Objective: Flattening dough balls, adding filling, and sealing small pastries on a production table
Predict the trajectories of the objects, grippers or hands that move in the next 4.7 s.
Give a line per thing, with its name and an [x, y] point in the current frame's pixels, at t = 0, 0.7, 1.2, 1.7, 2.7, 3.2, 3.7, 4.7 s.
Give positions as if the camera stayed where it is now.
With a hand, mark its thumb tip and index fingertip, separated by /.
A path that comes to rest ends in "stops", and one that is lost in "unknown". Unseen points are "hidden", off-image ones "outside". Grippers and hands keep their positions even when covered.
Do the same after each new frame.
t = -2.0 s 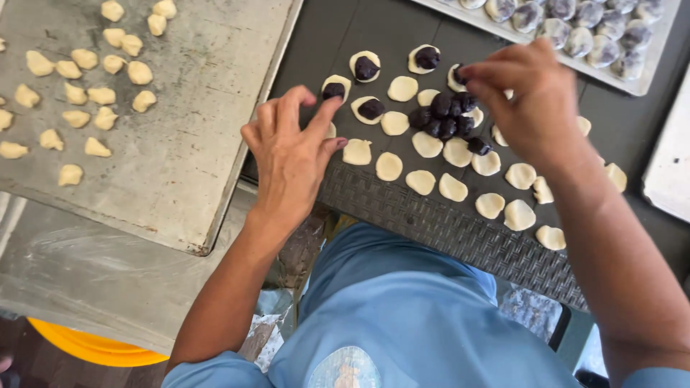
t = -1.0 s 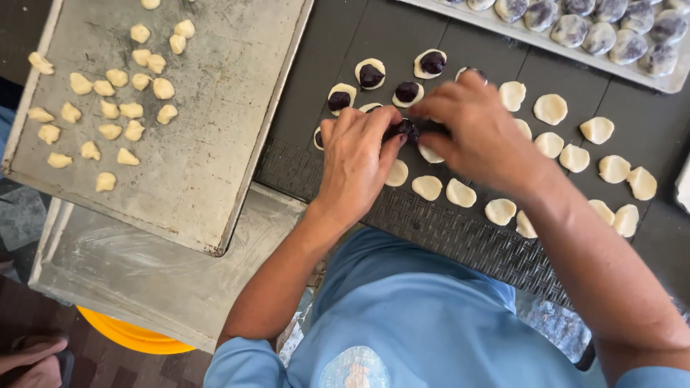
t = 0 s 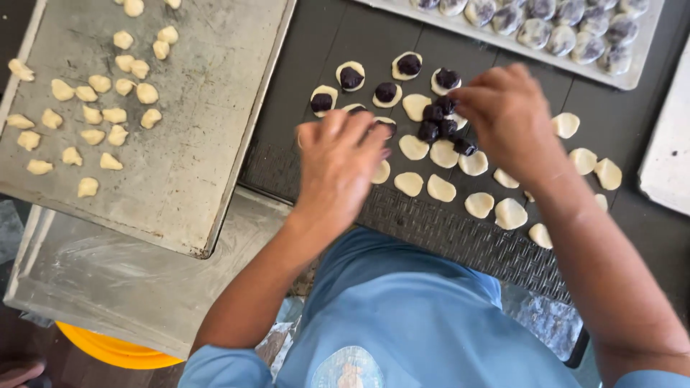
left hand: [386, 149]/[383, 131] [418, 117]/[420, 104] [430, 115]/[431, 113] [393, 155]/[396, 138] [452, 134]/[477, 115] outside outside outside
right hand: [458, 104]/[454, 94] [512, 95]/[510, 81] [451, 143]/[455, 136] [453, 141]/[485, 103] [558, 150]/[568, 125] outside outside outside

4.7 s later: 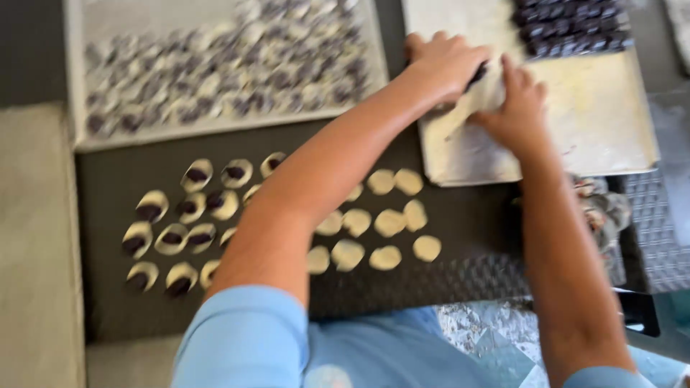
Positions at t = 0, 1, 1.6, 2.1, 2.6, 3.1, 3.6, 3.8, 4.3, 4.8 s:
bunch of purple filling balls: [470, 78] [333, 207] [337, 217] [337, 217] [337, 217] [337, 217] [337, 217] [337, 217] [337, 217] hidden
purple filling ball: hidden hidden hidden hidden hidden hidden [345, 218] [350, 259] stops
left hand: [464, 96]/[487, 63] [267, 231]/[281, 213] [239, 282]/[235, 276] [264, 242]/[254, 242] [295, 267]/[276, 263] [269, 275]/[262, 275] [309, 277]/[292, 266] [313, 270]/[302, 271] [313, 224]/[312, 217] [296, 194]/[296, 192]
right hand: [472, 121]/[501, 59] [335, 221]/[334, 205] [269, 241]/[256, 231] [281, 221]/[275, 197] [309, 274]/[312, 267] [300, 254]/[304, 242] [342, 241]/[324, 216] [346, 266]/[342, 258] [336, 233]/[333, 220] [320, 242]/[318, 232]

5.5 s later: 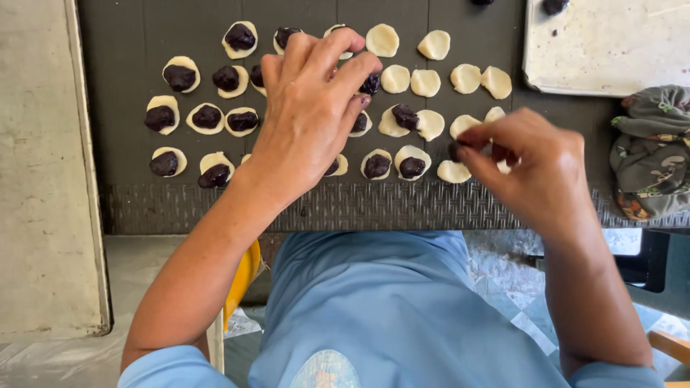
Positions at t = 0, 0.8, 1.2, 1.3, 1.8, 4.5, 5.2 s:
purple filling ball: [458, 151] [458, 172] [451, 174] stops
purple filling ball: [554, 5] [554, 5] [556, 10] [539, 21] [438, 125] [425, 130] [425, 130]
bunch of purple filling balls: hidden hidden hidden hidden hidden outside [475, 104]
left hand: [361, 98]/[375, 66] [404, 134]/[395, 128] [362, 134]/[373, 102] [346, 125]/[354, 102] [404, 60]/[432, 37] outside [489, 94]/[506, 61]
right hand: [460, 149]/[458, 141] [469, 157]/[476, 152] [553, 13]/outside [542, 32]/[538, 20] [451, 109]/[459, 97] [651, 25]/[667, 2] [471, 119]/[496, 54]

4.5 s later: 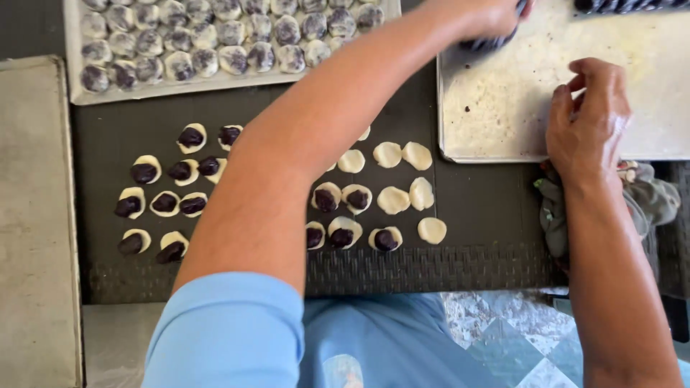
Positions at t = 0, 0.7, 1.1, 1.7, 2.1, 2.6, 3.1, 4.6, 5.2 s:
bunch of purple filling balls: [491, 34] [383, 178] [378, 198] [382, 207] [382, 207] [382, 207] [382, 207] hidden hidden
left hand: [494, 30]/[515, 35] [403, 165]/[421, 133] [400, 197]/[398, 145] [326, 158]/[328, 133] [319, 163]/[327, 147] [349, 199]/[348, 184] [375, 167]/[380, 140] [392, 215]/[387, 219] [412, 186]/[410, 200]
right hand: [567, 86]/[573, 68] [382, 191]/[394, 136] [389, 190]/[399, 158] [367, 123]/[369, 107] [376, 149]/[368, 131] [387, 200]/[386, 184] [404, 159]/[408, 143] [435, 232]/[436, 218] [470, 166]/[467, 148]

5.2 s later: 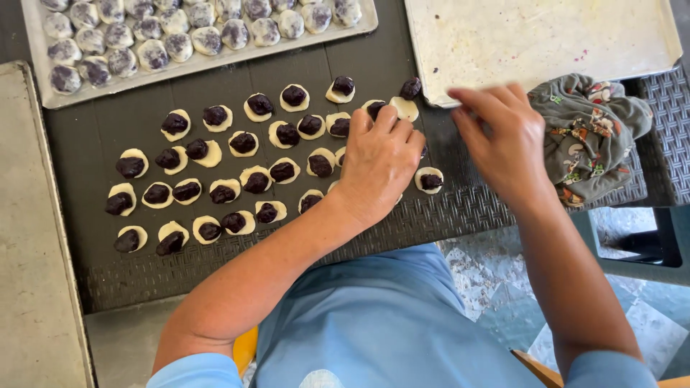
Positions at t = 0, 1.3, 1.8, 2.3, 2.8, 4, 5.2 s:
dough round with purple filling: [130, 239] [130, 239] [130, 239] [132, 236] [123, 243] [62, 284] [80, 277]
left hand: [403, 139]/[404, 153] [632, 183]/[611, 194] [358, 226]/[372, 215] [127, 251]/[120, 250] [116, 263]/[90, 262] [68, 278]/[107, 256] [102, 267]/[74, 263]

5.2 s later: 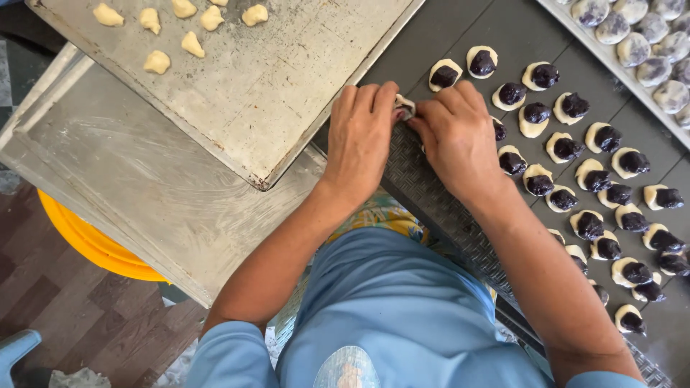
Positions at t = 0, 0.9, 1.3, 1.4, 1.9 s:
metal tray with dough pieces: [232, 59] [232, 59] [238, 23] [235, 30] [241, 38]
purple filling ball: [437, 148] [437, 148] [437, 148] [437, 148] [448, 157]
left hand: [398, 110]/[396, 87] [384, 109]/[392, 77] [372, 108]/[376, 94] [402, 121]/[410, 104] [443, 155]/[448, 124]
right hand: [410, 121]/[422, 111] [406, 77]/[414, 72] [347, 66]/outside [391, 46]/outside [443, 156]/[443, 150]

